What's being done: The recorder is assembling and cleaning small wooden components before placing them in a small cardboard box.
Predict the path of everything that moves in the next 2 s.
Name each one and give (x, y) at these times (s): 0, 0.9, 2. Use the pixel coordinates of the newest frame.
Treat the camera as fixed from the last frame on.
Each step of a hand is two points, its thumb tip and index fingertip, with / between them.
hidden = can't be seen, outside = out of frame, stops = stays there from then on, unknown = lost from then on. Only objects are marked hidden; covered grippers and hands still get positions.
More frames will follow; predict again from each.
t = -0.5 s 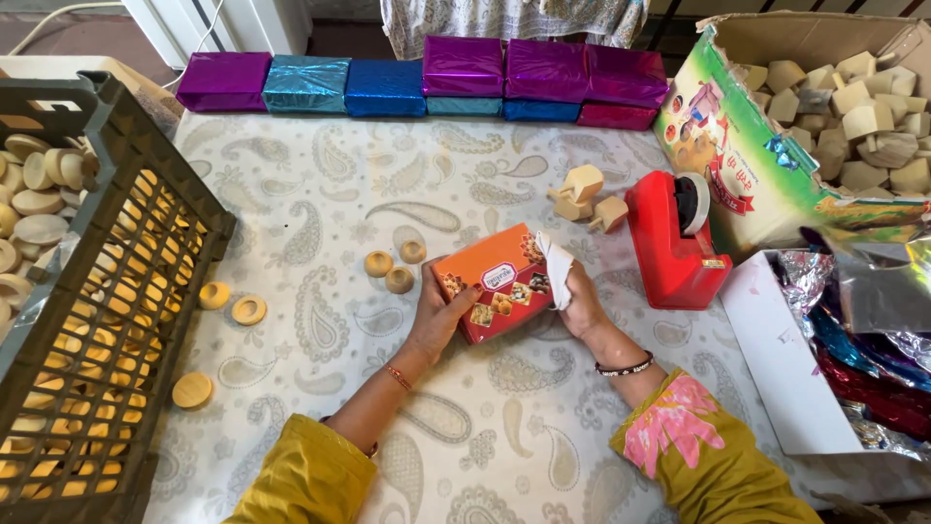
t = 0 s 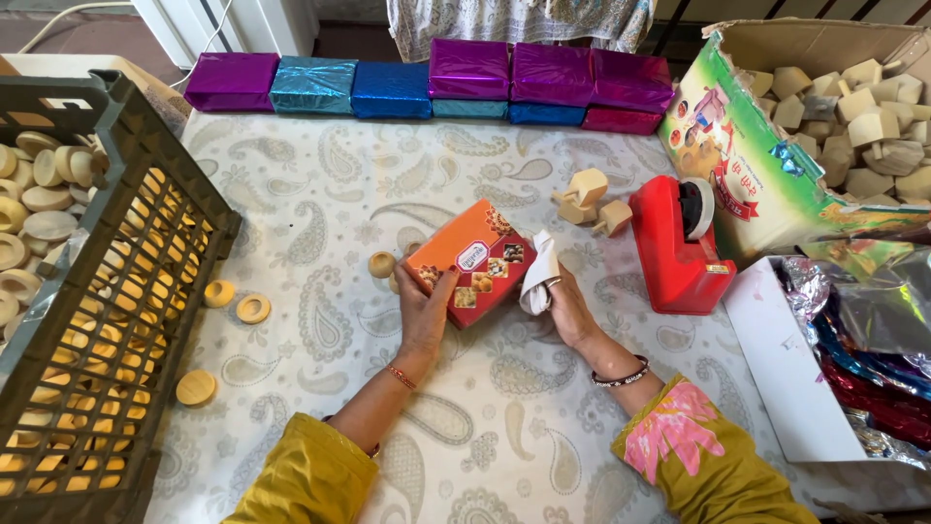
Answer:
orange and red cardboard box: (470, 262) (458, 257) (495, 281)
white cloth: (540, 274) (527, 281) (554, 254)
left hand: (450, 270)/(425, 255) (461, 280)/(411, 241) (490, 300)/(432, 234)
right hand: (550, 264)/(530, 261) (536, 277)/(520, 292) (538, 273)/(541, 255)

